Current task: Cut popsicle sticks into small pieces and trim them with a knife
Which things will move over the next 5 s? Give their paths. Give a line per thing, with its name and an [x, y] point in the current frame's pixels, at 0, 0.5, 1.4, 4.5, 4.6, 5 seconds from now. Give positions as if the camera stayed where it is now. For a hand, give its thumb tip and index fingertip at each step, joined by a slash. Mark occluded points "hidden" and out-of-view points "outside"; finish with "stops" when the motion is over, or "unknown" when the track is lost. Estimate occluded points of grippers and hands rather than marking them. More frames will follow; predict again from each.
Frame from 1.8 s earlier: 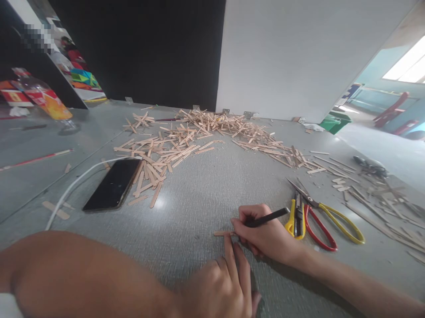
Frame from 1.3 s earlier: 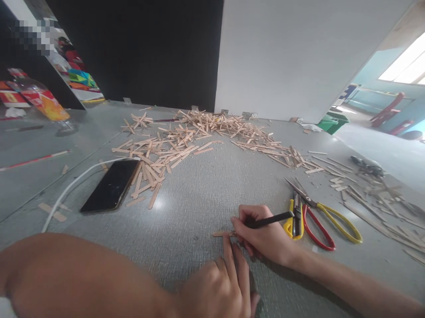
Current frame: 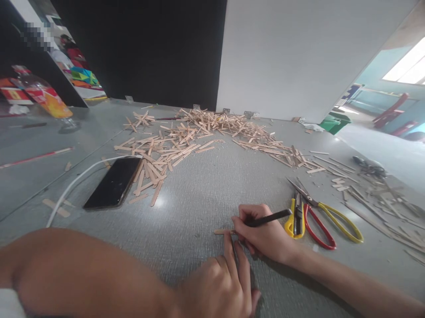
black pen: [264, 220] [262, 219] [262, 220] [232, 205] [169, 198] [169, 198]
right hand: [230, 220]/[246, 232] [228, 219]/[244, 232] [229, 220]/[245, 234] [246, 205]/[232, 193] [261, 202]/[244, 199] [300, 210]/[282, 207]

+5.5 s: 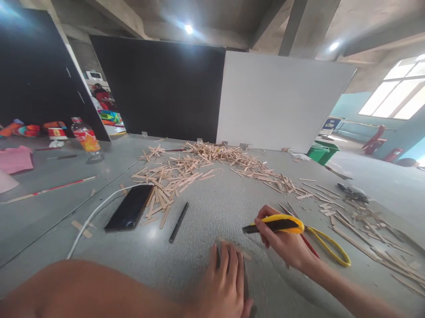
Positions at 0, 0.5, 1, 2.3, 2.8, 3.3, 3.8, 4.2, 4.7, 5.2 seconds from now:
wooden popsicle stick: [237, 249] [239, 245] [242, 244] [248, 245] [244, 239] stops
left hand: [255, 294]/[241, 254] [251, 289]/[243, 256] [254, 292]/[248, 255] [256, 298]/[255, 258] [247, 281]/[253, 248] [247, 281]/[257, 246] [247, 283]/[259, 245] [253, 284]/[255, 250] [253, 284]/[254, 250] [256, 288]/[254, 251]
right hand: [257, 218]/[260, 228] [250, 225]/[249, 238] [246, 233]/[244, 242] [253, 223]/[249, 230] [251, 226]/[250, 238] [253, 223]/[252, 235] [251, 226]/[249, 238] stops

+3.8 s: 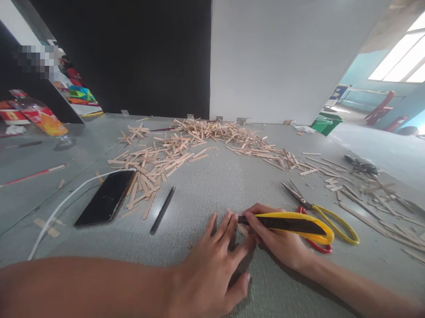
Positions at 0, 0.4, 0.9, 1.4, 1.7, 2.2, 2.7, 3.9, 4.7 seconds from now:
yellow and black utility knife: [288, 224] [287, 225] [287, 225] [288, 230] [289, 234] [291, 240] [292, 241] [287, 231] [287, 231]
left hand: [242, 277]/[257, 234] [249, 279]/[252, 238] [249, 279]/[251, 238] [253, 285]/[251, 240] [255, 293]/[249, 248] [256, 294]/[249, 245] [258, 296]/[253, 241] [256, 295]/[250, 238] [254, 296]/[250, 244]
right hand: [246, 214]/[245, 226] [245, 214]/[244, 228] [245, 215]/[243, 227] [243, 216]/[242, 229] [244, 219]/[244, 232] [244, 221]/[252, 238] [245, 222]/[255, 240] [242, 216]/[242, 228] [242, 218]/[241, 228]

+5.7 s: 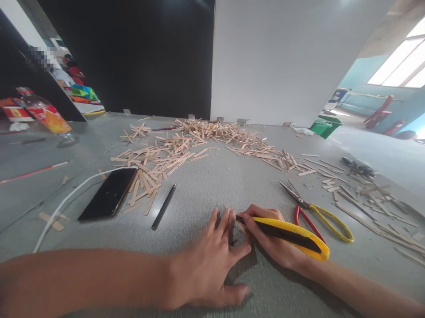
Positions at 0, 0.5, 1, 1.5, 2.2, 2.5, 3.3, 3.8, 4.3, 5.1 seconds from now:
yellow and black utility knife: [284, 233] [286, 232] [288, 235] [292, 228] [283, 226] [283, 227] [282, 227] [283, 231] [284, 226] [316, 243]
left hand: [254, 296]/[248, 240] [255, 302]/[249, 238] [255, 306]/[251, 238] [254, 304]/[252, 239] [256, 301]/[250, 239] [255, 301]/[249, 239] [254, 302]/[250, 239] [254, 301]/[250, 239] [254, 305]/[248, 239] [236, 201]/[234, 205]
right hand: [242, 214]/[247, 231] [242, 215]/[253, 234] [245, 217]/[256, 236] [248, 210]/[251, 228] [242, 212]/[246, 227] [242, 212]/[244, 226] [241, 212]/[243, 227] [242, 214]/[243, 228] [241, 215]/[254, 231] [255, 216]/[251, 225]

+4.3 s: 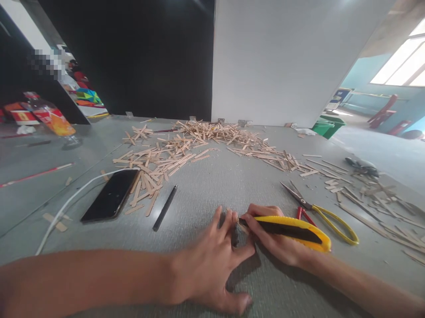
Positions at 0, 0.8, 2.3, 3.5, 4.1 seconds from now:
yellow and black utility knife: [286, 228] [319, 245] hidden [262, 246] [262, 238]
wooden popsicle stick: [242, 227] [244, 219] [234, 228] [234, 228] [236, 220]
left hand: [256, 310]/[250, 241] [237, 202]/[236, 206] [237, 233]/[223, 244] [228, 235]/[219, 242] [234, 222]/[225, 236]
right hand: [242, 216]/[256, 233] [256, 217]/[252, 226] unknown

